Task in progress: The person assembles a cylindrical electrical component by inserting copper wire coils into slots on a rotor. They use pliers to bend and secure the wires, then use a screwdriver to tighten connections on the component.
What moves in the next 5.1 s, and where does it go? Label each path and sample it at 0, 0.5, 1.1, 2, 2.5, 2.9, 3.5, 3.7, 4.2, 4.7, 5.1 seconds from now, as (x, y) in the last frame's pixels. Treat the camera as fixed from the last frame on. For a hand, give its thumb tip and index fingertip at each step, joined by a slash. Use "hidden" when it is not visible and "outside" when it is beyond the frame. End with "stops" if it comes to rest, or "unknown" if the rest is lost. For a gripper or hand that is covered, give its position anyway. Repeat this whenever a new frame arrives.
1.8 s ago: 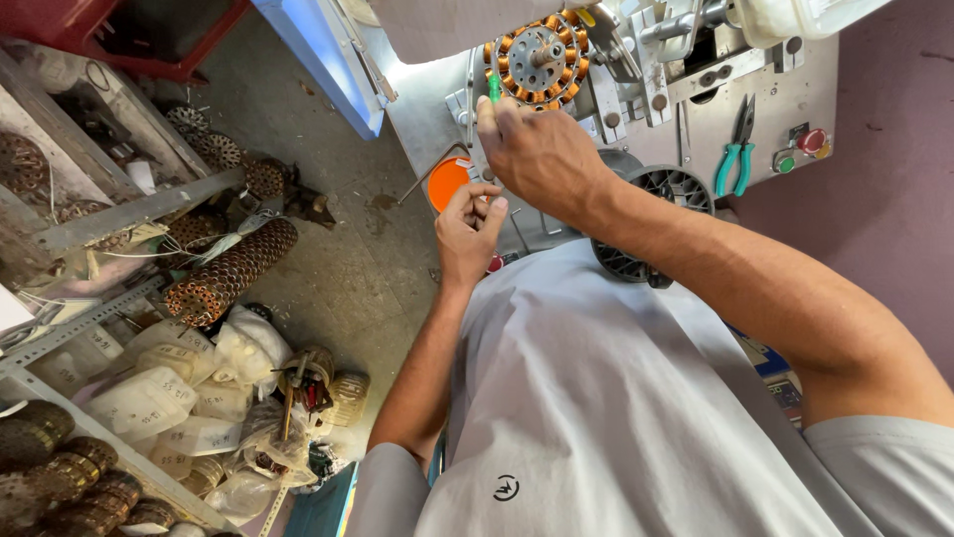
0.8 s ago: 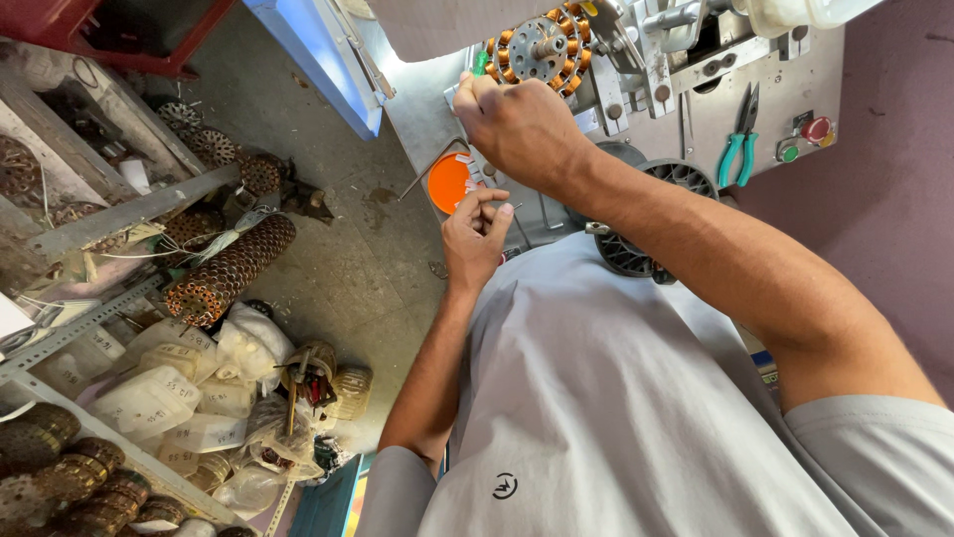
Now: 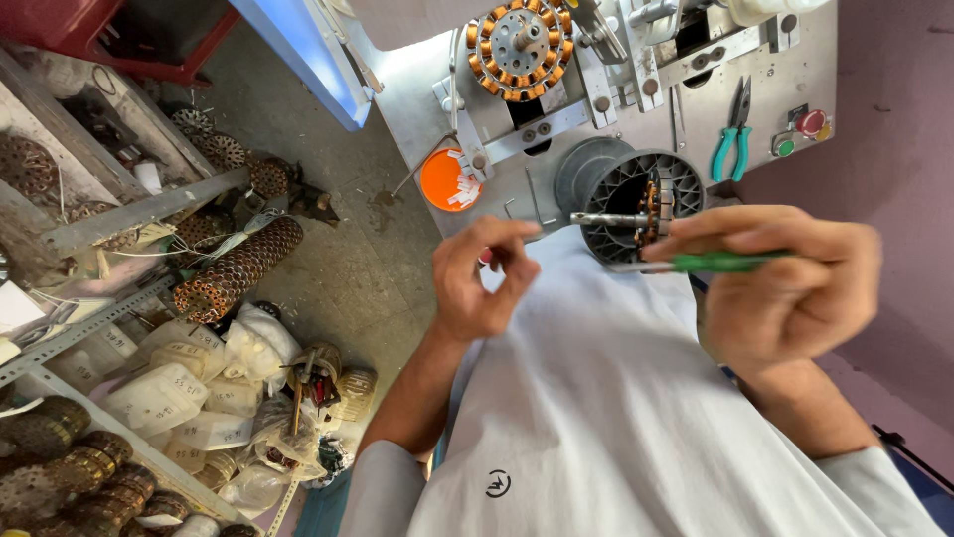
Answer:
green-handled screwdriver: (701, 263) (817, 255) (768, 251) (780, 207) (770, 241) (845, 252) (805, 253) (793, 283) (768, 296) (744, 309) (738, 301)
copper-wound rotor with shaft: (653, 218) (653, 218) (688, 225) (696, 235) (714, 242) (703, 234) stops
small white insulation strip: hidden hidden hidden hidden hidden hidden hidden (469, 178) (679, 306) (690, 296) (685, 302)
left hand: (536, 254)/(530, 227) outside/(827, 518) (670, 217)/(709, 170) (685, 226)/(713, 190) (697, 224)/(722, 189) (478, 176)/(470, 164) (470, 175)/(462, 171) (485, 174)/(474, 175) (664, 310)/(666, 301) (677, 291)/(685, 290) (677, 302)/(676, 292)
right hand: (763, 265)/(740, 235) (788, 253)/(872, 237) (735, 238)/(832, 246) (753, 207)/(806, 172) (755, 234)/(804, 232) (864, 235)/(884, 217) (809, 235)/(822, 223) (811, 250)/(807, 234) (687, 306)/(698, 305) (692, 291)/(710, 288) (697, 297)/(698, 292)

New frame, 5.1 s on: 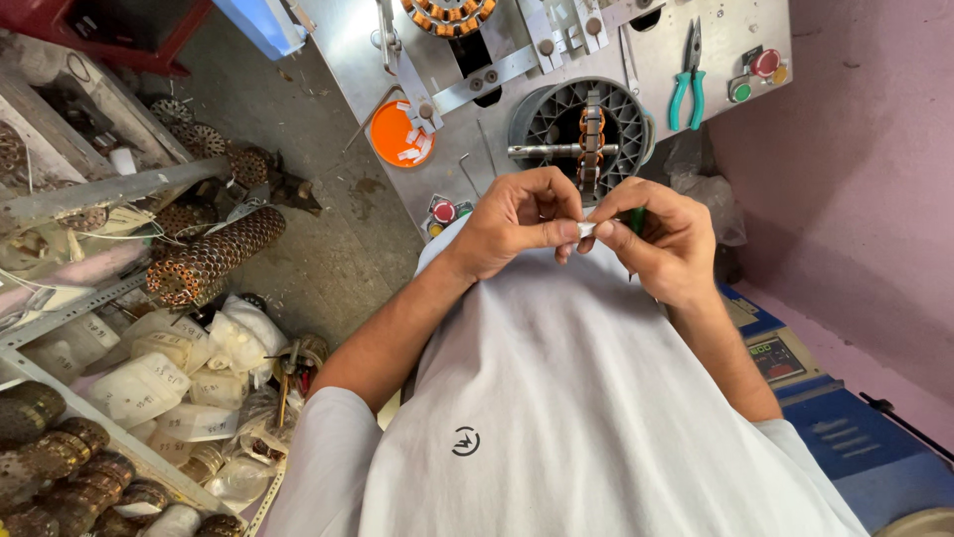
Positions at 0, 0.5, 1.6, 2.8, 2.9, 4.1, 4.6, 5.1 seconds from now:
green-handled screwdriver: (638, 224) (657, 209) (640, 228) (653, 193) (652, 193) (662, 152) (688, 147) (675, 185)
small white insulation strip: (586, 228) (611, 198) (588, 205) (612, 153) (610, 152) (608, 158) hidden hidden
left hand: (574, 225)/(573, 216) (429, 147)/(428, 143) (583, 211)/(575, 201) (587, 163)/(606, 124) (587, 161)/(604, 124) (586, 172)/(603, 124) (593, 221)/(610, 91) (582, 170)/(607, 97)
right hand: (600, 225)/(600, 219) (621, 195)/(622, 189) (601, 198)/(606, 195) (616, 159)/(624, 152) (616, 160)/(624, 153) (611, 166)/(625, 155) (675, 147)/(725, 96) (643, 181)/(711, 173)

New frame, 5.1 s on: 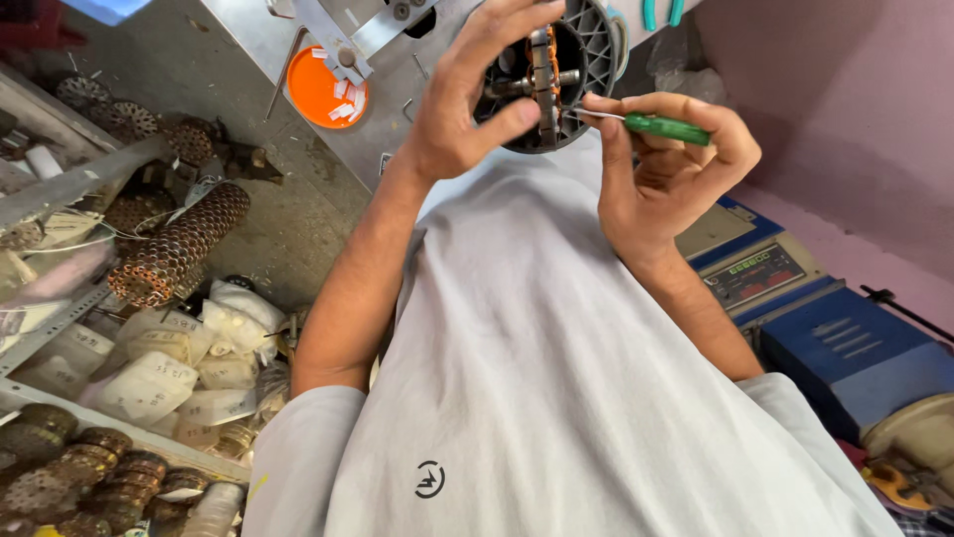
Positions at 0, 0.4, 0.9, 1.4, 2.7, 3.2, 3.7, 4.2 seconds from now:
green-handled screwdriver: (644, 124) (565, 192) (630, 136) (602, 103) (749, 117) (458, 524) (507, 316) (511, 268)
left hand: (533, 117)/(545, 17) (545, 108)/(555, 55) (547, 109)/(558, 59) (546, 108)/(559, 57) (477, 91)/(465, 64) (335, 107)/(320, 94) (339, 111)/(329, 107) (343, 107)/(328, 111)
right hand: (607, 120)/(687, 107) (552, 161)/(568, 175) (594, 128)/(649, 132) (591, 97)/(600, 97) (706, 110)/(783, 99) outside (504, 325)/(430, 256) (509, 237)/(447, 188)

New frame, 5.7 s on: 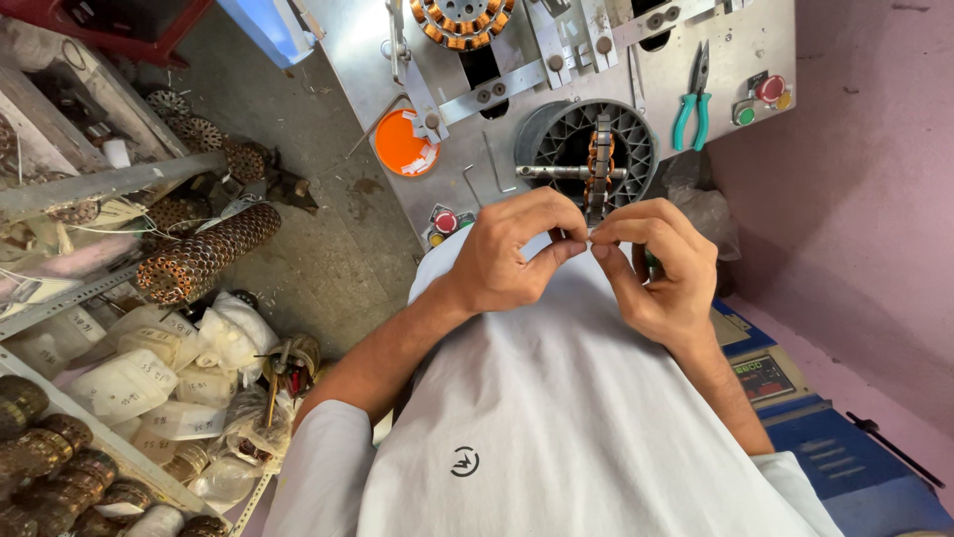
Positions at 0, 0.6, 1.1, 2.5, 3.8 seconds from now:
green-handled screwdriver: (650, 263) (668, 224) (667, 221) (669, 166) (644, 217)
small white insulation strip: (589, 242) (623, 184) (623, 174) hidden hidden
left hand: (578, 244)/(577, 233) (585, 176)/(616, 129) (595, 183)/(620, 149) stops
right hand: (598, 239)/(606, 231) (626, 190)/(638, 184) (626, 179)/(636, 176) (617, 183)/(628, 167) (627, 203)/(662, 229)

